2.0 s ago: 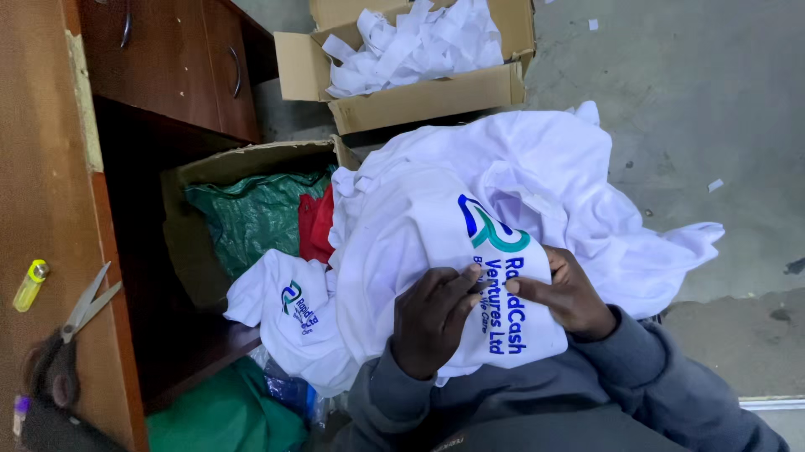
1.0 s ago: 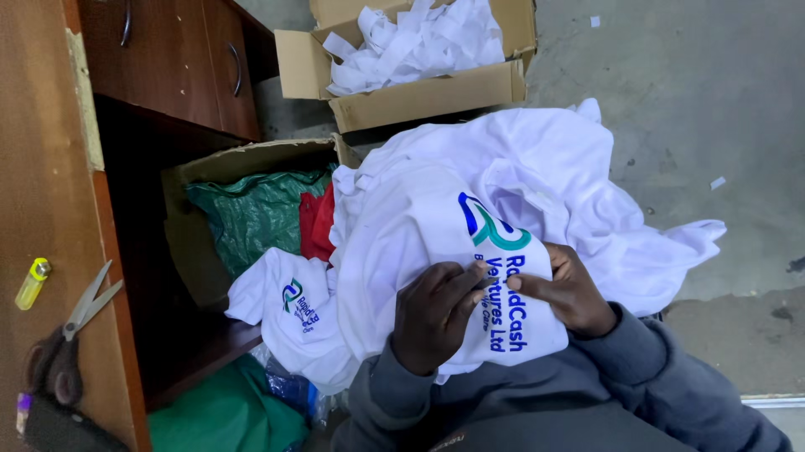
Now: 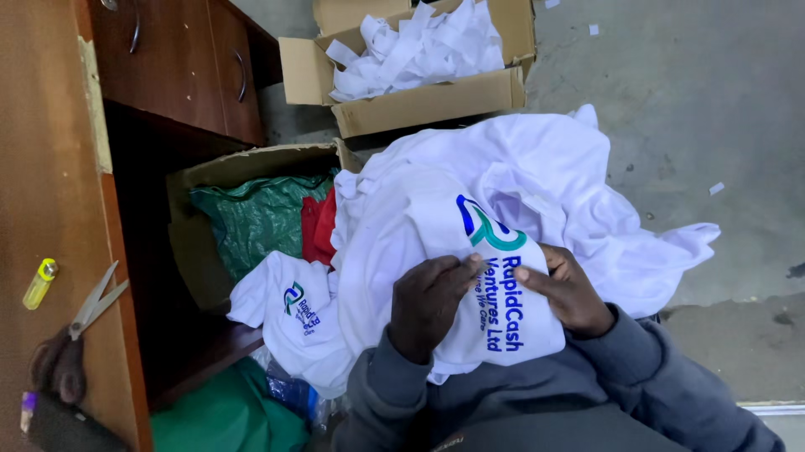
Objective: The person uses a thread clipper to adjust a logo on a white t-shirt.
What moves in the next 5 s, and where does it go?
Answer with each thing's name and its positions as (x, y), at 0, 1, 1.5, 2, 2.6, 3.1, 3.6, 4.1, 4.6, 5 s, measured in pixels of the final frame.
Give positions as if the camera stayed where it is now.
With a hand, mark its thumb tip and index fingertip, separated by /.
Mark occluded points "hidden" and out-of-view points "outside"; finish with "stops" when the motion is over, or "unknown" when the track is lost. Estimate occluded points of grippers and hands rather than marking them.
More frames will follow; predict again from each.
white t-shirt with logo: (440, 251) (442, 247) (444, 270) (438, 269) (437, 268) (295, 275) (280, 348) (308, 333) (291, 340) (291, 340)
white t-shirt with logo: hidden hidden hidden hidden hidden (547, 257) (475, 255) (480, 242) (472, 261) (485, 250)
small purple thread clipper: hidden hidden hidden hidden (490, 316) (123, 441) hidden hidden hidden (387, 309)
left hand: (477, 278)/(483, 258) (443, 277)/(446, 246) (527, 374)/(555, 355) (499, 338)/(531, 309) (496, 315)/(472, 267) (120, 410)/(102, 410) (217, 366)/(207, 361) (327, 354)/(325, 340) (365, 305)/(355, 278) (399, 287)/(413, 286)
right hand: (505, 264)/(502, 274) (522, 239)/(487, 222) (536, 234)/(490, 229) (511, 296)/(483, 248) (535, 236)/(518, 226) (543, 270)/(529, 244) (512, 288)/(518, 278) (557, 256)/(556, 240) (519, 317)/(514, 309) (536, 284)/(544, 288)

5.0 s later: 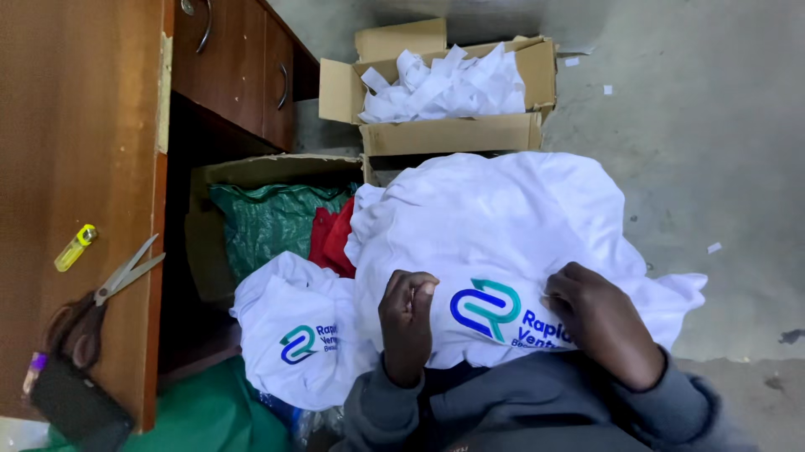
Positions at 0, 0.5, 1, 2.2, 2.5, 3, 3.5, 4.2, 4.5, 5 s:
small purple thread clipper: (410, 303) (425, 331) (456, 299) (461, 303) (438, 294) (438, 293) (427, 295) (450, 290) (449, 293) (443, 294)
left hand: (425, 283)/(436, 285) (436, 314)/(444, 314) (469, 307)/(450, 281) (460, 310)/(463, 296) (442, 301)/(438, 281) (448, 298)/(443, 273) (438, 297)/(431, 282) (453, 293)/(452, 279) (452, 292)/(454, 282) (452, 299)/(445, 282)
right hand: (549, 300)/(556, 304) (478, 313)/(480, 292) (488, 283)/(485, 290) (488, 278)/(491, 294) (481, 283)/(473, 260) (468, 275)/(470, 280) (471, 272)/(467, 276) (471, 274)/(470, 281) (469, 272)/(473, 279) (482, 267)/(499, 254)

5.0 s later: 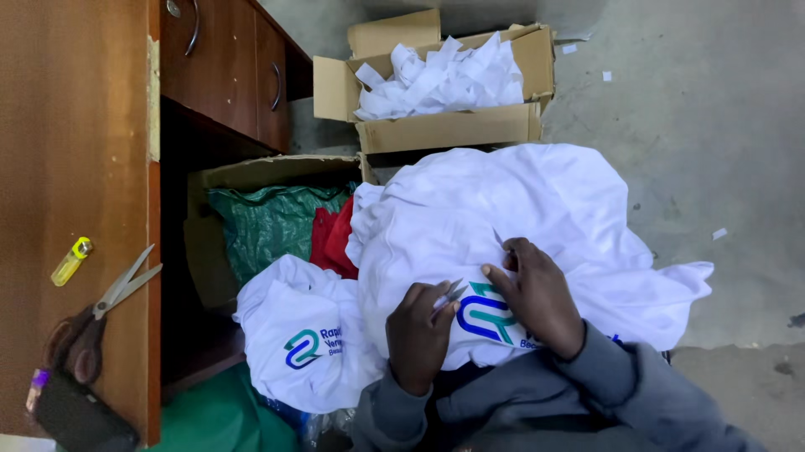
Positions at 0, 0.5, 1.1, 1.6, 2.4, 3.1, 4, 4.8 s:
small purple thread clipper: (448, 296) (457, 282) (471, 262) (497, 302) (475, 287) stops
left hand: (458, 301)/(449, 284) (422, 301)/(422, 306) (477, 276)/(460, 233) (493, 316)/(494, 289) (483, 301)/(498, 283) (483, 297)/(500, 281) (480, 291)/(499, 284) (480, 295)/(497, 288)
right hand: (486, 267)/(503, 252) (492, 290)/(504, 308) (535, 283)/(525, 285) (536, 277)/(536, 300) (531, 273)/(540, 301) stops

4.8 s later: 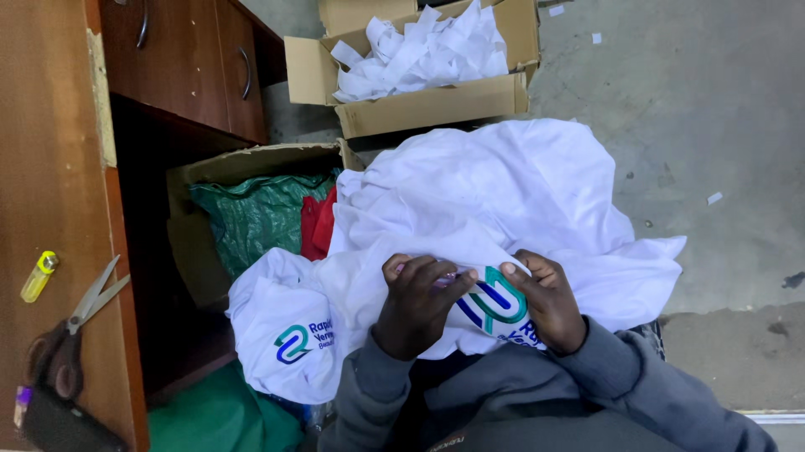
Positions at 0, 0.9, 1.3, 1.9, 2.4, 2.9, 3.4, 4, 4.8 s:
small purple thread clipper: (450, 279) (455, 269) (450, 271) (472, 278) (474, 284) (483, 284) (471, 290) (477, 278) (475, 286)
left hand: (457, 289)/(474, 280) (455, 280)/(471, 283) (457, 282)/(474, 281) (463, 292)/(466, 268) (473, 293)/(471, 271) (476, 294)/(479, 272) (468, 286)/(476, 268) (471, 282)/(481, 267) (471, 295)/(474, 276)

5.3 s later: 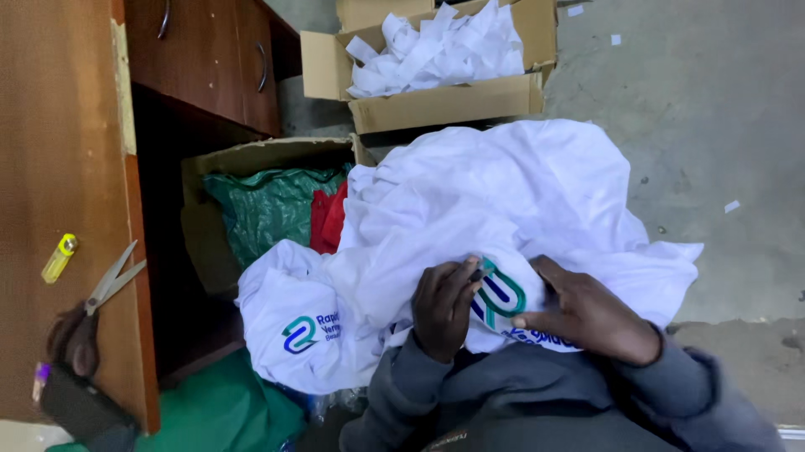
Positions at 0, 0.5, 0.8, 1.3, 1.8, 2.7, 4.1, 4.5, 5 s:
white t-shirt with logo: (487, 249) (488, 235) (485, 231) stops
small purple thread clipper: (475, 275) (471, 274) (468, 273) (474, 281) (465, 275) (473, 272) (477, 293) (454, 283) (465, 290)
left hand: (477, 283)/(476, 260) (446, 312)/(429, 284) (476, 276)/(471, 250) (477, 288)/(470, 267) (467, 284)/(461, 258) (476, 279)/(473, 259) (496, 284)/(498, 279) (456, 296)/(445, 260) (463, 296)/(466, 279)
right hand: (512, 318)/(520, 275) (538, 255)/(511, 249) (511, 224)/(500, 235) (509, 227)/(498, 243) (493, 245)/(491, 253) (494, 243)/(497, 246) (492, 232)/(491, 245) (508, 226)/(498, 237) (506, 226)/(498, 239)

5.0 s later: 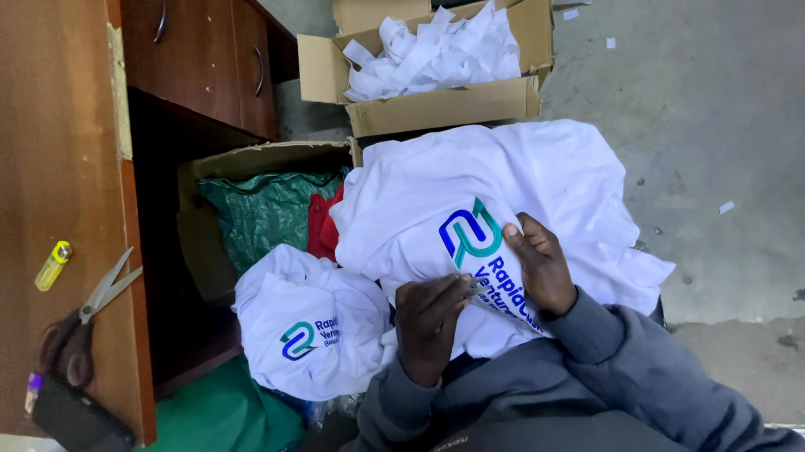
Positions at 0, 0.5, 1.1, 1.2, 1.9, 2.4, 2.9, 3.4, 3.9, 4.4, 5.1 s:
right hand: (507, 227)/(499, 240) (506, 224)/(499, 243) (507, 219)/(499, 239) (506, 220)/(500, 240) (507, 225)/(493, 233) (509, 223)/(492, 234) (505, 236)/(481, 224) (483, 258)/(475, 235) (483, 260)/(474, 236) (487, 253)/(473, 230) (478, 247)/(482, 245)

